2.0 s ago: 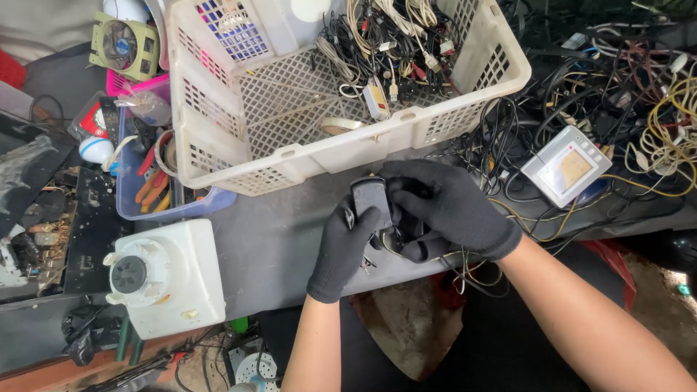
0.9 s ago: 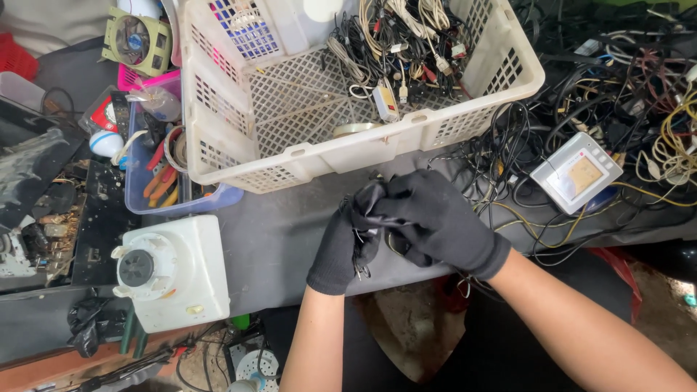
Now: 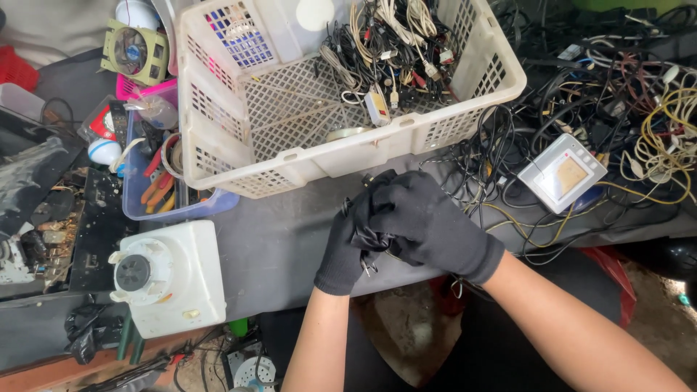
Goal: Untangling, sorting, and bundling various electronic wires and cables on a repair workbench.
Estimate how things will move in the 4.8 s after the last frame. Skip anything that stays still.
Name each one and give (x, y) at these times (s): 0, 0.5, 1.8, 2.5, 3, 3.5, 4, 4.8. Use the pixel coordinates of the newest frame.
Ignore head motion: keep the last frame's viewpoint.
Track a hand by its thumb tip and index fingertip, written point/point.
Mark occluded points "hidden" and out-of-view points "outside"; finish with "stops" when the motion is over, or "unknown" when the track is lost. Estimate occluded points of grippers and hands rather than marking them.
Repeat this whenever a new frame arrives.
black power adapter with bundled cord: (368, 226) (383, 210) (375, 215) (353, 209) (370, 217) (376, 221) (357, 206) (351, 207)
black wiping cloth: (392, 218) (418, 205) (402, 220) (407, 212) (410, 210) (406, 226) (442, 184) (397, 208)
left hand: (374, 190)/(382, 199) (396, 214)/(382, 207) (379, 213)/(377, 214) (358, 202)/(350, 190) (349, 201)/(356, 199) (372, 206)/(368, 203) (379, 217)/(355, 209) (376, 208)/(354, 212)
right hand: (387, 229)/(372, 222) (431, 176)/(422, 179) (395, 203)/(389, 196) (401, 196)/(397, 206) (404, 194)/(397, 179) (400, 205)/(394, 202) (475, 129)/(467, 138) (398, 199)/(386, 195)

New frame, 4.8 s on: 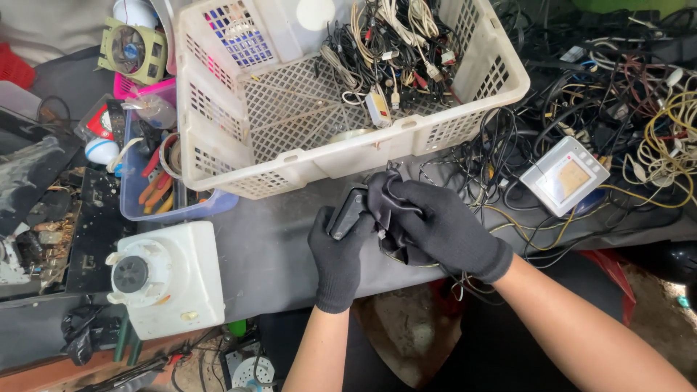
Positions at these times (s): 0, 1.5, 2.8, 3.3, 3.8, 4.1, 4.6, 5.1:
black power adapter with bundled cord: (348, 213) outside (341, 48) stops
black wiping cloth: (394, 216) (335, 231) (291, 232) (309, 237) (294, 240) stops
roll of clear tape: (351, 136) (351, 136) (351, 136) (351, 136) (351, 136) (351, 136) (345, 132) (350, 107)
left hand: (373, 215)/(351, 219) (293, 244)/(295, 249) (229, 239)/(214, 222) (292, 225)/(287, 212) (328, 150)/(336, 124) (327, 146)/(349, 131) (320, 117)/(339, 115) (340, 104)/(336, 67)
right hand: (395, 207)/(383, 203) outside (311, 44)/(385, 82) (502, 127)/(496, 153) (526, 129)/(518, 143) (416, 109)/(401, 103) (366, 123)/(358, 129) (362, 103)/(350, 107)

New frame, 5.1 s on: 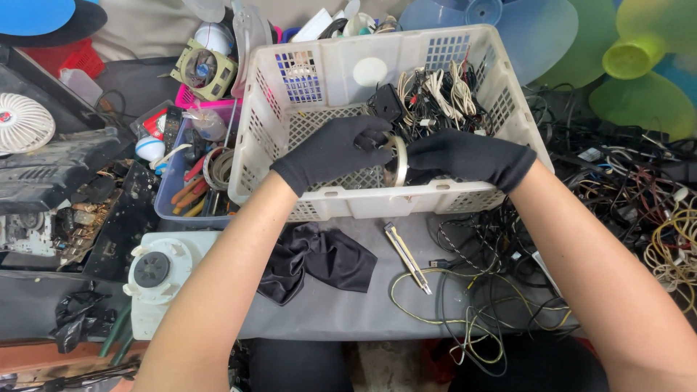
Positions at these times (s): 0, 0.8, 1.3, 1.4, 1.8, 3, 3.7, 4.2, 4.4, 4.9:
pale yellow utility knife: (406, 257) (406, 257) (406, 257) (406, 257) hidden (344, 236) (331, 232) stops
thin black USB cable: (441, 285) (441, 285) (441, 285) (441, 285) (441, 285) (453, 294) (454, 295) (455, 255) (450, 259) (402, 272)
left hand: (389, 156)/(391, 124) (390, 151)/(390, 145) (380, 114)/(384, 102) (395, 123)/(399, 111) (451, 280)/(446, 266) (353, 244)/(353, 227) (445, 282)/(433, 283) (440, 268)/(433, 261) (417, 255)/(424, 264) (381, 267)/(373, 283)
right hand: (407, 158)/(394, 159) (399, 148)/(409, 177) (479, 214)/(518, 246) (483, 231)/(479, 238) (463, 265)/(466, 260) (454, 271)/(457, 267) (451, 271)/(456, 271) (447, 252)/(456, 251) (441, 258)/(452, 258) (423, 253)/(425, 258)

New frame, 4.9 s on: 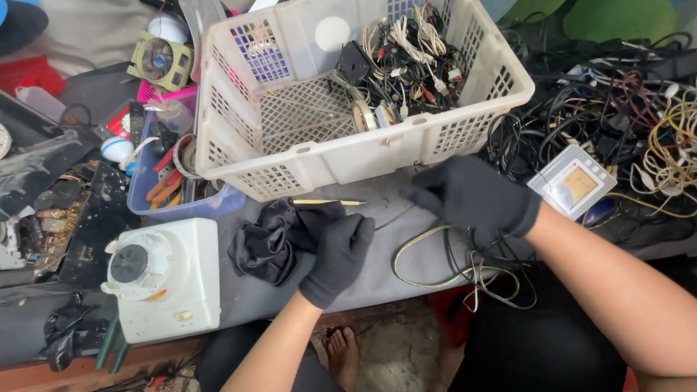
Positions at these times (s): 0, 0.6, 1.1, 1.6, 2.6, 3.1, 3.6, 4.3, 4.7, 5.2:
thin black USB cable: (392, 220) (400, 224) (385, 181) (380, 196) (358, 194) (359, 193) (357, 194) (341, 195) (347, 219) (393, 211)
left hand: (370, 220)/(364, 239) (395, 247)/(415, 252) (378, 194)/(383, 210) (379, 200)/(375, 189) (334, 176)/(341, 170) (330, 174)/(329, 159) (329, 177)/(329, 159) (320, 179)/(340, 177) (320, 173)/(330, 181) (394, 198)/(392, 219)
right hand: (407, 190)/(412, 198) (417, 171)/(442, 184) (398, 171)/(403, 186) (387, 180)/(390, 204) (362, 220)/(383, 240) (376, 225)/(391, 239) (373, 226)/(385, 238) (362, 226)/(377, 231) (393, 223)/(399, 222) (396, 205)/(399, 193)

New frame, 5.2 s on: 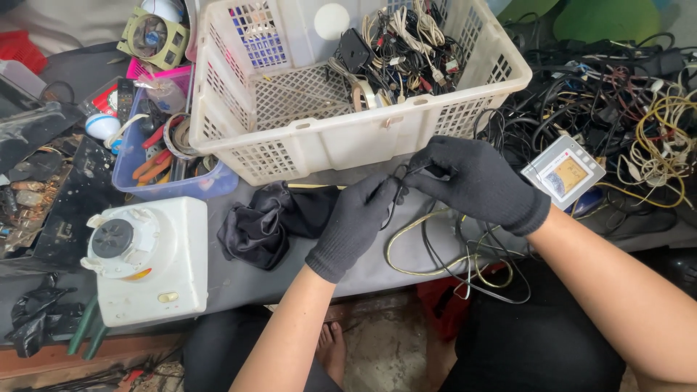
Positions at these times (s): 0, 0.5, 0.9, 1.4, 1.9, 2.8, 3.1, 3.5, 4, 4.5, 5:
thin black USB cable: (396, 189) (404, 189) (396, 182) (384, 197) (391, 186) (388, 191) (387, 187) (389, 200) (373, 180) (366, 191) (363, 171)
left hand: (398, 176)/(395, 197) (406, 190)/(402, 208) (399, 185)/(396, 199) (386, 176)/(390, 186) (396, 172)/(398, 180) (392, 197)/(394, 205) (387, 189)/(387, 203) (392, 193)/(394, 200) (366, 167)/(369, 164) (360, 164)/(370, 174) (345, 155)/(361, 155)
right hand: (401, 180)/(406, 168) (402, 176)/(401, 176) (398, 160)/(400, 169) (424, 165)/(439, 174) (394, 169)/(383, 169) (397, 172)/(393, 172) (407, 169)/(403, 172) (402, 165)/(397, 164) (379, 177)/(380, 202) (378, 192)/(391, 216) (370, 182)/(381, 210)

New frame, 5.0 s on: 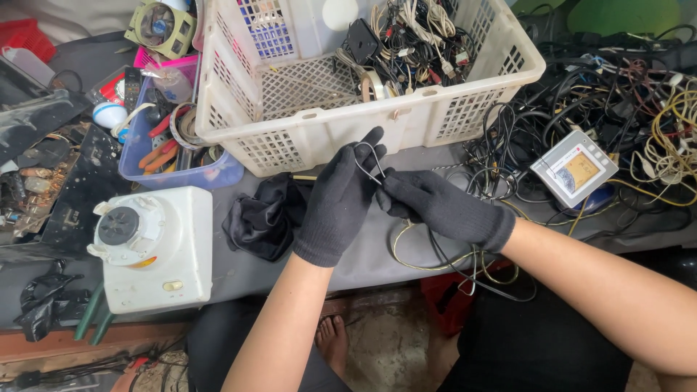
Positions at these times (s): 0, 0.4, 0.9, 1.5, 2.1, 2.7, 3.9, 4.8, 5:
thin black USB cable: (369, 166) (371, 169) (370, 165) (364, 172) (371, 160) (398, 169) (352, 174) (389, 186) (393, 191)
left hand: (352, 149)/(368, 149) (353, 154)/(359, 145) (356, 154)/(357, 135) (349, 153)/(350, 136) (378, 157)/(396, 174) (402, 171)/(396, 194) (352, 149)/(360, 167) (395, 174)/(401, 196) (408, 182)/(406, 201)
right hand: (376, 177)/(387, 206) (378, 180)/(387, 209) (381, 181)/(390, 210) (372, 198)/(384, 227) (380, 185)/(390, 209) (408, 158)/(390, 140) (387, 204)/(388, 205) (407, 166)/(412, 155) (399, 183)/(405, 174)

